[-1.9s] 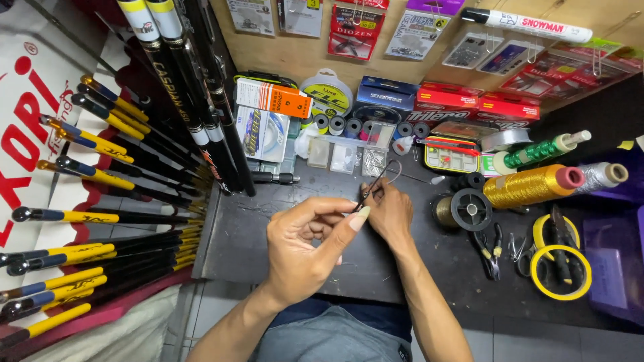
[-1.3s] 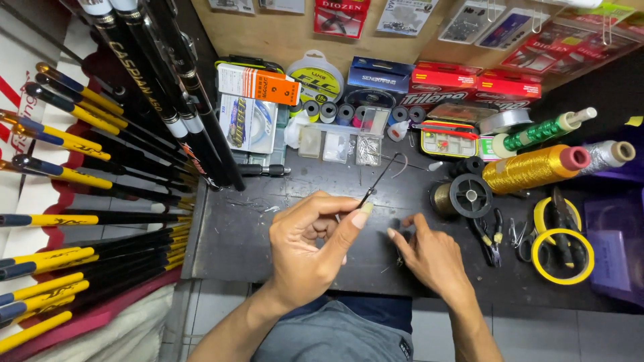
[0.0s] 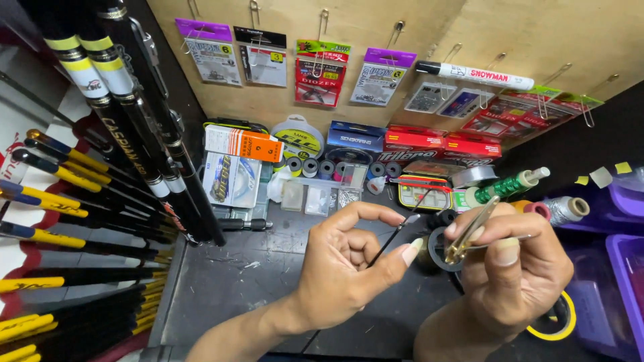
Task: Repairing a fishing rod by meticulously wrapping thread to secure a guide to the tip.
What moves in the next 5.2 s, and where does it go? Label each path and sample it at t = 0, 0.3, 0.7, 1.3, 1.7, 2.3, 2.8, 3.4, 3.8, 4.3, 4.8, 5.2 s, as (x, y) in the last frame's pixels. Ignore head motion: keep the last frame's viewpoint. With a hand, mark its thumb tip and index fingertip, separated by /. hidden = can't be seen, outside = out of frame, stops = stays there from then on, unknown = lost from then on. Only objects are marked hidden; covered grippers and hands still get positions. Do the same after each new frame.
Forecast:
thin black fishing rod tip section: (380, 253) (387, 233) (388, 219) (377, 208) (374, 206) (373, 208) (373, 208) (374, 209) (375, 210) (374, 211) stops
metal nail clipper: (471, 231) (469, 217) (468, 206) (435, 202) (423, 200) (423, 202) (420, 202) (420, 205) (420, 205) (419, 205) (449, 203) (445, 187)
left hand: (412, 252)/(401, 226) (412, 232)/(410, 223) (412, 222)/(410, 224) (400, 215)/(397, 217) (395, 214)/(392, 218) (397, 217)/(392, 219) (396, 217)/(393, 219) (397, 220)/(393, 221) (399, 218)/(395, 221) stops
right hand: (500, 246)/(479, 238) (513, 241)/(481, 225) (497, 219)/(499, 203) (432, 232)/(474, 202) (416, 232)/(456, 201) (417, 233)/(457, 207) (411, 233)/(454, 207) (413, 232)/(452, 209) (412, 233)/(452, 209) (412, 231)/(451, 206) (447, 229)/(485, 201) (438, 190)/(435, 171)

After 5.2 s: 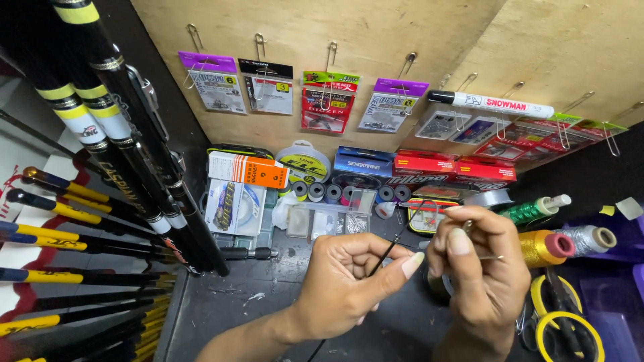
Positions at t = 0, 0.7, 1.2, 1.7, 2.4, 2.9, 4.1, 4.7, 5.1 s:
thin black fishing rod tip section: (382, 257) (370, 254) (362, 255) (359, 271) (354, 335) outside outside outside outside
metal nail clipper: (467, 237) (453, 282) (488, 302) (460, 343) (444, 359) outside outside outside outside
left hand: (413, 264)/(413, 266) (403, 257)/(403, 259) (376, 244)/(382, 255) (361, 287)/(365, 275) (356, 359)/(355, 340) outside/(364, 342) outside outside outside
right hand: (458, 236)/(454, 214) (404, 273)/(398, 278) (433, 288)/(430, 283) (410, 328)/(409, 330) outside/(421, 327) outside/(448, 350) outside outside outside

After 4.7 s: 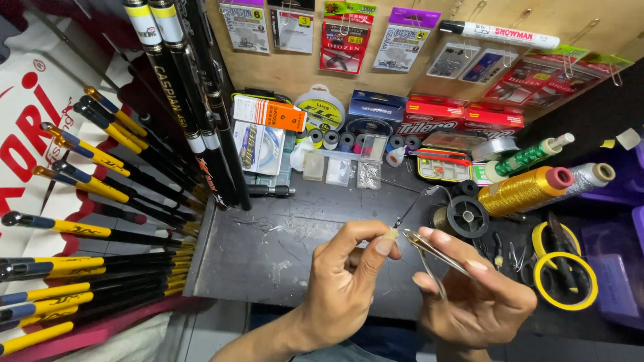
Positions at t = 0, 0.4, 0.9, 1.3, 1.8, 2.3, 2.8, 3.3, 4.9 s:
thin black fishing rod tip section: (392, 229) (394, 226) (394, 226) (394, 225) (386, 226) (362, 219) (362, 231) (363, 244) (341, 253)
metal nail clipper: (433, 256) (426, 253) (425, 252) (425, 250) (453, 253) (408, 262) (397, 268) stops
left hand: (385, 245)/(391, 239) (387, 244)/(393, 236) (387, 244)/(393, 236) (388, 243)/(394, 235) (400, 249)/(406, 244) (380, 228)/(370, 256) (327, 211)/(352, 252) (338, 209)/(352, 242) unknown
right hand: (422, 282)/(479, 272) (412, 279)/(468, 271) (413, 275)/(463, 269) (417, 273)/(463, 270) (443, 276)/(501, 269) (398, 255)/(409, 265) (389, 242)/(391, 242) (375, 227)/(372, 223) (390, 177)/(390, 185)

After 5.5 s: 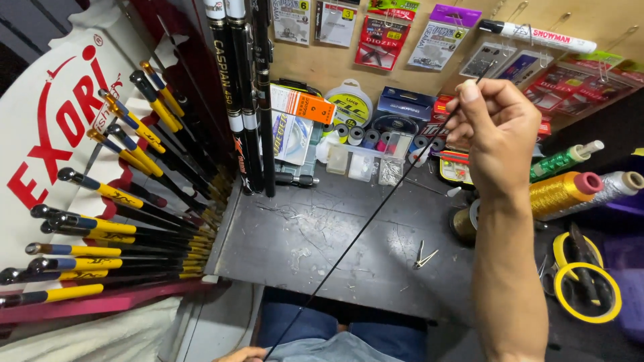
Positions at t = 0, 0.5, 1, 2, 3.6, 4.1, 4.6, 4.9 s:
thin black fishing rod tip section: (367, 223) (380, 216) (387, 228) (370, 257) (350, 248) (339, 242) (320, 235) (299, 228)
left hand: (262, 350)/(269, 354) (286, 346)/(285, 328) (313, 328)/(317, 320) (364, 267)/(380, 235) (355, 257)/(352, 244) (343, 253)/(339, 240) (324, 247)/(321, 235) (304, 238)/(302, 230)
right hand: (464, 87)/(463, 97) (480, 73)/(479, 84) (452, 144)/(451, 151) (398, 227)/(388, 241) unknown

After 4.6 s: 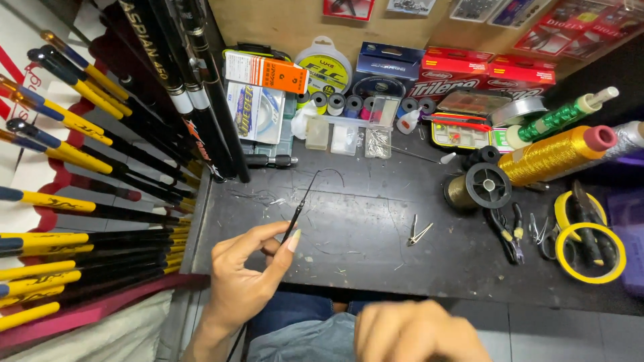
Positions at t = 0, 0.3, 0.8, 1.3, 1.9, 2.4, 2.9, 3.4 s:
thin black fishing rod tip section: (290, 228) (264, 223) (254, 228) (260, 228) (300, 236) (293, 232) (304, 232) (351, 240)
left hand: (296, 242)/(291, 229) (271, 235)/(269, 225) (262, 241)/(260, 230) (267, 242)/(265, 231) (327, 240)/(323, 205) (317, 245)/(326, 246) (321, 239)/(327, 261) (366, 250)/(371, 271)
right hand: outside (340, 207)/(341, 212) (329, 197)/(329, 195) (320, 186)/(322, 181) (343, 213)/(345, 218) (445, 204)/(442, 213) (456, 248)/(460, 234) (380, 261)/(364, 250)

